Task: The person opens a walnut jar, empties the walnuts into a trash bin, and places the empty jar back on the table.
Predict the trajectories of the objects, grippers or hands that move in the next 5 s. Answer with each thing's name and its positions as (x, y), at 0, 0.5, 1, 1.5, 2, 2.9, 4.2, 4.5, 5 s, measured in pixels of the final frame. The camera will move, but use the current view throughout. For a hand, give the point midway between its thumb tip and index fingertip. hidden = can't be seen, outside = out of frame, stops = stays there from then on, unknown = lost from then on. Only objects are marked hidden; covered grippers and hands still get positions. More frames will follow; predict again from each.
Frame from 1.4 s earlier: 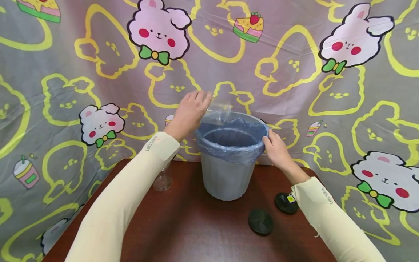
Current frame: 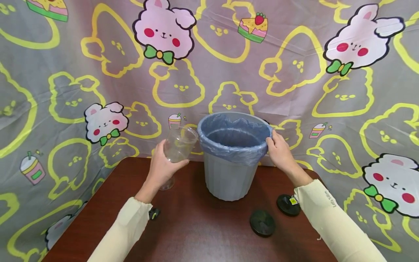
clear plastic jar: (180, 143) (176, 158) (181, 167) (182, 173) (187, 183) (190, 184) (181, 188) stops
left hand: (178, 150) (174, 164) (178, 174) (180, 180) (184, 191) (187, 191) (179, 194) stops

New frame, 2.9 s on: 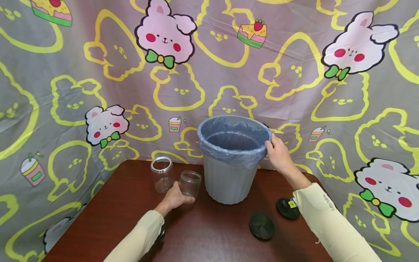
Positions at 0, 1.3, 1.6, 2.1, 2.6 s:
clear plastic jar: (189, 186) (181, 190) stops
left hand: (187, 194) (179, 197) stops

